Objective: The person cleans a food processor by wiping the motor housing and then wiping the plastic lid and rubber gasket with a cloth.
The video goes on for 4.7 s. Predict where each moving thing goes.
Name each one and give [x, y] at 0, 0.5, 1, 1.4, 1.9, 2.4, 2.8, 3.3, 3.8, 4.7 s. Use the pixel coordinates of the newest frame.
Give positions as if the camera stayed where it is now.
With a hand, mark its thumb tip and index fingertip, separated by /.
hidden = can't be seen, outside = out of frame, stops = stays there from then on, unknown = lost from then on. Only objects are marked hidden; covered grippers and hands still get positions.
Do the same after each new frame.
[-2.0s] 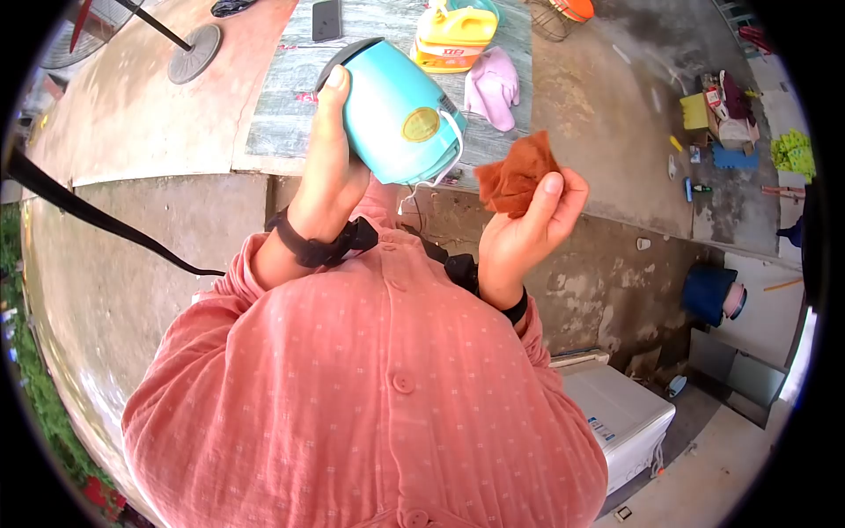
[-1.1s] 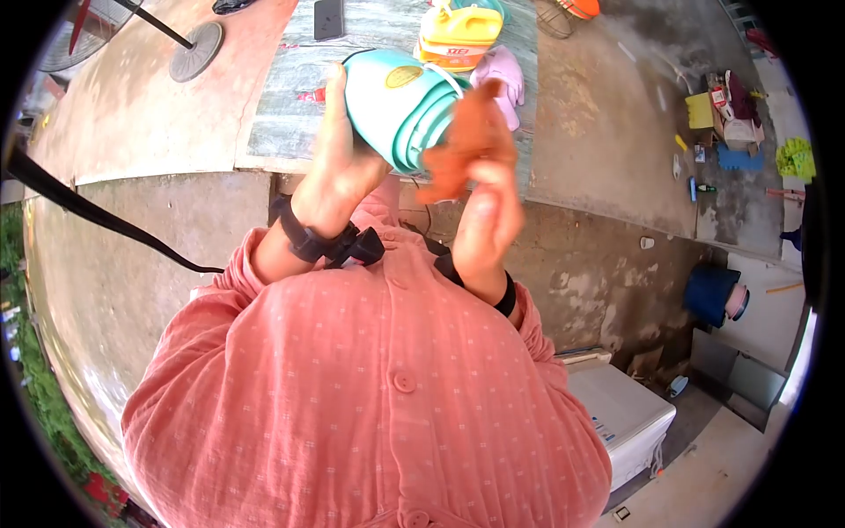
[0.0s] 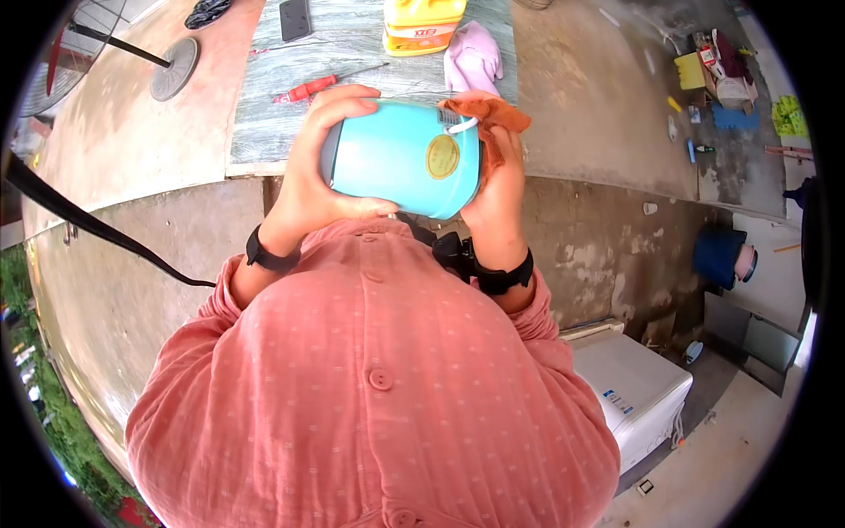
turquoise motor housing: [400, 158] [377, 139] [367, 150] [356, 162] [371, 154] [364, 149] [362, 161] [372, 156] [363, 149] [366, 121]
brown cloth: [490, 124] [457, 140] [435, 156] [434, 161] [479, 134] [431, 162] [448, 161] [486, 133] [405, 152] [441, 147]
left hand: [396, 207]/[371, 102] [360, 144]/[351, 87] [359, 170]/[338, 95] [355, 200]/[321, 106] [358, 168]/[335, 104] [362, 174]/[333, 97] [371, 207]/[327, 99] [348, 175]/[326, 102] [341, 133]/[346, 110] [300, 102]/[354, 102]
right hand: [488, 117]/[465, 99] [470, 142]/[461, 86] [441, 179]/[431, 96] [440, 182]/[422, 119] [509, 124]/[467, 85] [435, 184]/[440, 89] [456, 170]/[442, 106] [514, 127]/[473, 90] [385, 208]/[382, 169] [411, 161]/[418, 133]

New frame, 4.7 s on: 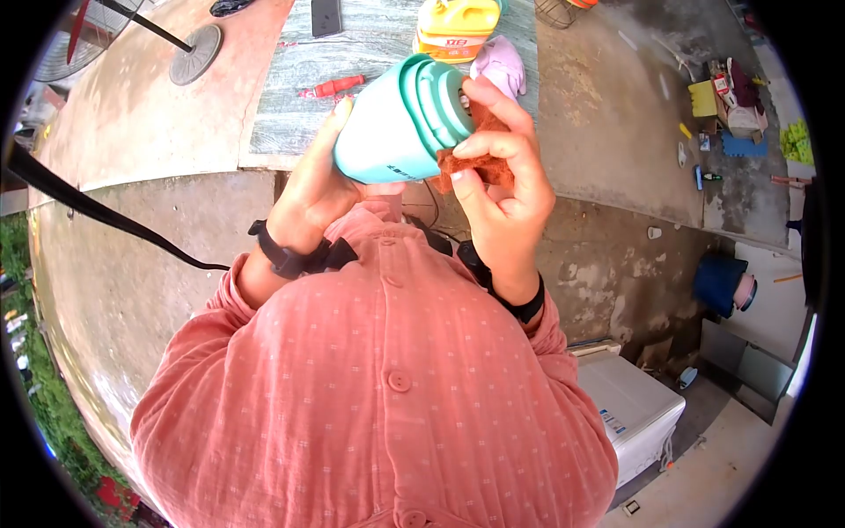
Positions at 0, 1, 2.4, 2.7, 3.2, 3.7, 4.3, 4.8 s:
turquoise motor housing: [400, 124] [420, 134] [380, 171] [387, 183] [397, 196] [403, 201] [396, 216] [376, 178]
brown cloth: [481, 156] [538, 178] [487, 202] [500, 194] [525, 197] [519, 194] [487, 182] [481, 199]
left hand: [338, 98]/[388, 104] [352, 103]/[394, 110] [309, 122]/[390, 102] [364, 126]/[408, 115] [339, 159]/[392, 114] [327, 164]/[394, 115] [335, 163]/[399, 145] [329, 161]/[369, 108]
right hand: [449, 166]/[461, 140] [568, 144]/[578, 135] [498, 188]/[531, 176] [504, 173]/[534, 162] [509, 181]/[529, 172] [497, 186]/[500, 170] [462, 177]/[469, 169] [457, 180]/[471, 176]

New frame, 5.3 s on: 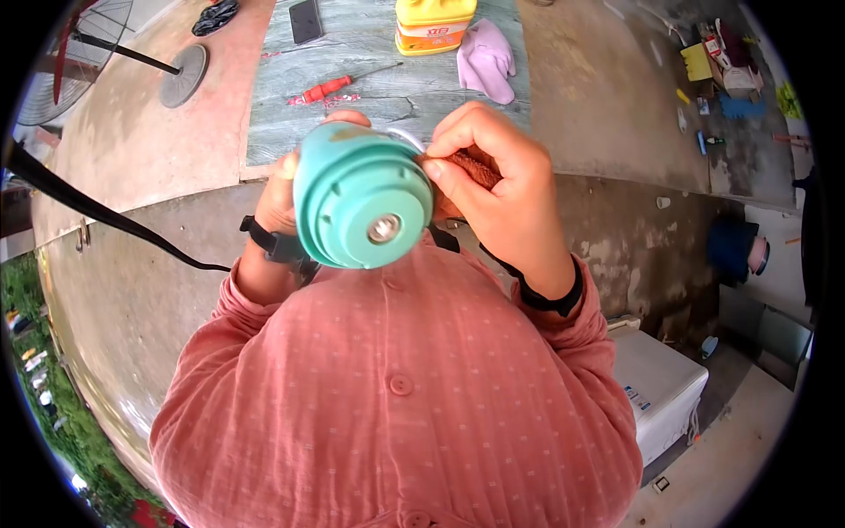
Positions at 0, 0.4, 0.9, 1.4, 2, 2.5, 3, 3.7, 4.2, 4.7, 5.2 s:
turquoise motor housing: [362, 193] [380, 146] [346, 163] [338, 175] [355, 166] [341, 147] [330, 173] [332, 172] [334, 173] [338, 178] [339, 196]
brown cloth: [469, 170] [481, 164] [453, 186] [450, 183] [482, 136] [436, 166] [442, 198] [450, 203] [455, 204] [460, 210] [461, 228]
left hand: [333, 150]/[363, 111] [304, 182]/[338, 95] [303, 121]/[334, 92] [288, 155]/[330, 103] [327, 121]/[381, 107] [325, 136]/[355, 97] [259, 149]/[305, 84] [259, 179]/[294, 84] [293, 145]/[295, 83] [299, 155]/[297, 89] [288, 192]/[300, 103]
right hand: [433, 167]/[443, 158] [464, 128]/[449, 123] [425, 177]/[430, 166] [436, 168]/[440, 165] [497, 107]/[506, 94] [429, 149]/[426, 128] [413, 188]/[415, 174] [416, 195]/[426, 183] [429, 199]/[432, 186] [435, 199]/[431, 191] [434, 217]/[441, 218]

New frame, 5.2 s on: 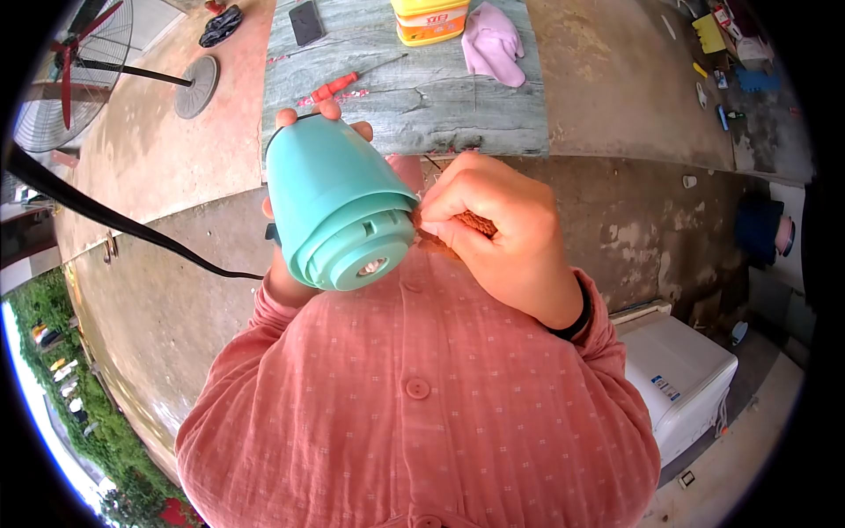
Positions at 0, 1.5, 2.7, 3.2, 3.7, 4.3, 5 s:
turquoise motor housing: [339, 201] [343, 190] [345, 208] [332, 202] [353, 181] [369, 180] [367, 174]
brown cloth: [465, 226] [408, 201] [503, 192] [425, 202] [435, 175] [393, 216] [438, 161]
left hand: [287, 202]/[293, 113] [276, 181]/[328, 107] [288, 184]/[345, 125] [273, 180]/[321, 115] [285, 169]/[337, 103] [307, 154]/[361, 105] [288, 150]/[348, 100]
right hand: [437, 215]/[442, 217] [422, 211]/[427, 208] [505, 170]/[519, 145] [414, 216]/[410, 192] [409, 199]/[405, 154] [418, 201]/[397, 207] [448, 134]/[444, 102]

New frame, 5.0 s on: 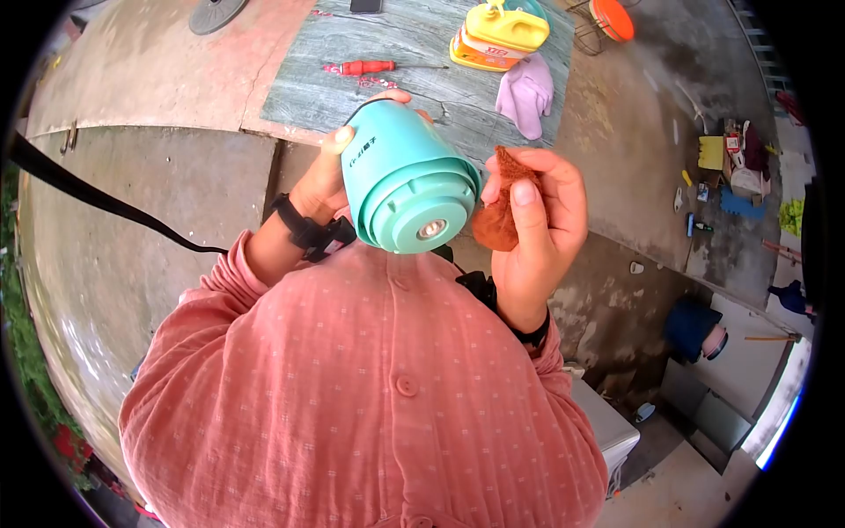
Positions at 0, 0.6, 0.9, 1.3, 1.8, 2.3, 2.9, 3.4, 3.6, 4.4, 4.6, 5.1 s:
turquoise motor housing: [408, 178] [408, 157] [391, 118] [385, 75] [393, 77] [396, 55] [393, 53] [390, 54] [396, 47] [401, 52] stops
brown cloth: [503, 205] [453, 154] [418, 136] [405, 111] [465, 93] [544, 69] [550, 75] [554, 79] [574, 101] [468, 162] [464, 153] [486, 142]
translucent teal lid: [529, 9] [529, 9] [529, 9] [529, 9] [529, 9] [529, 9] outside outside [582, 10] [481, 87] [474, 79] [475, 70]
clear processor bowl with blade: hidden hidden hidden hidden hidden [512, 19] [511, 19] [555, 49] [578, 69] [451, 121] [447, 114] [450, 110]
yellow detergent jug: [498, 37] [498, 37] [498, 37] [498, 37] [498, 37] [498, 37] [498, 37] [498, 37] [498, 37] [498, 17] [497, 6] [477, 6]
left hand: [346, 121]/[412, 97] [377, 110]/[417, 134] [361, 106]/[389, 116] [376, 85]/[367, 70] [390, 110]/[385, 82] [390, 105]/[402, 82] [390, 102]/[397, 65] [388, 109]/[389, 62] [393, 94]/[387, 46] [488, 29]/[476, 4] [484, 25]/outside [409, 38]/[404, 60]
right hand: [522, 186]/[531, 158] [465, 135]/[459, 127] [424, 122]/[419, 117] [414, 100]/[413, 98] [472, 97]/[473, 100] [549, 38]/[542, 47] [530, 18]/[526, 33] [571, 54]/[558, 63] [593, 77]/[578, 82] [475, 124]/[480, 122] [469, 114]/[484, 119] [502, 113]/[500, 114]

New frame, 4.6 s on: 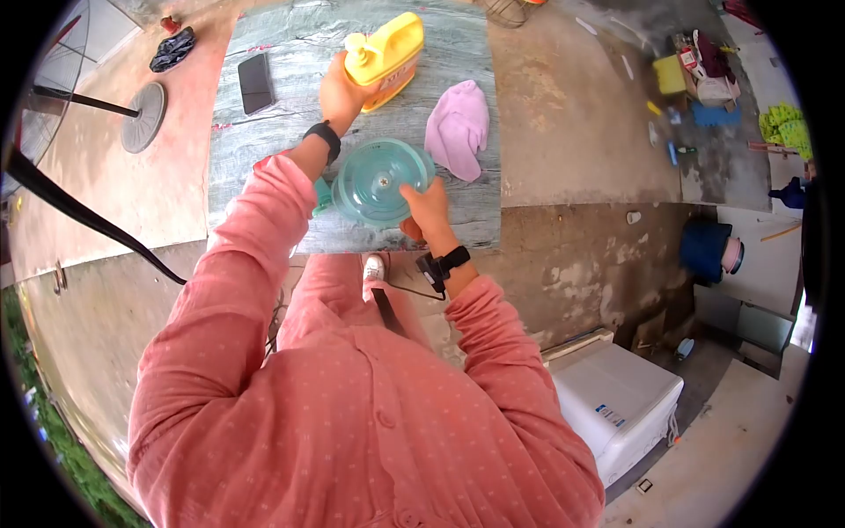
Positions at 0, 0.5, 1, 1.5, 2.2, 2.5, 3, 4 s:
brown cloth: [412, 228] [430, 208] [429, 211] [429, 248] [428, 116] [397, 107] [364, 83] [377, 80]
translucent teal lid: [384, 181] [379, 183] [374, 195] [295, 245] [260, 223] [260, 216] [261, 211] [245, 220]
yellow detergent jug: [384, 59] [360, 77] stops
left hand: [381, 80]/[357, 55] [306, 145]/[312, 170] [347, 201]/[340, 192] [257, 263]/[260, 256] [239, 241]/[239, 239] [247, 232]/[245, 233] [256, 227]/[253, 229] [254, 235]/[246, 217]
right hand: [402, 188]/[421, 180] [436, 172]/[435, 170] [431, 172]/[433, 168] [434, 229]/[433, 215] [453, 101]/[448, 98] [399, 81]/[405, 74] [385, 44]/[364, 48] [395, 45]/[375, 46]

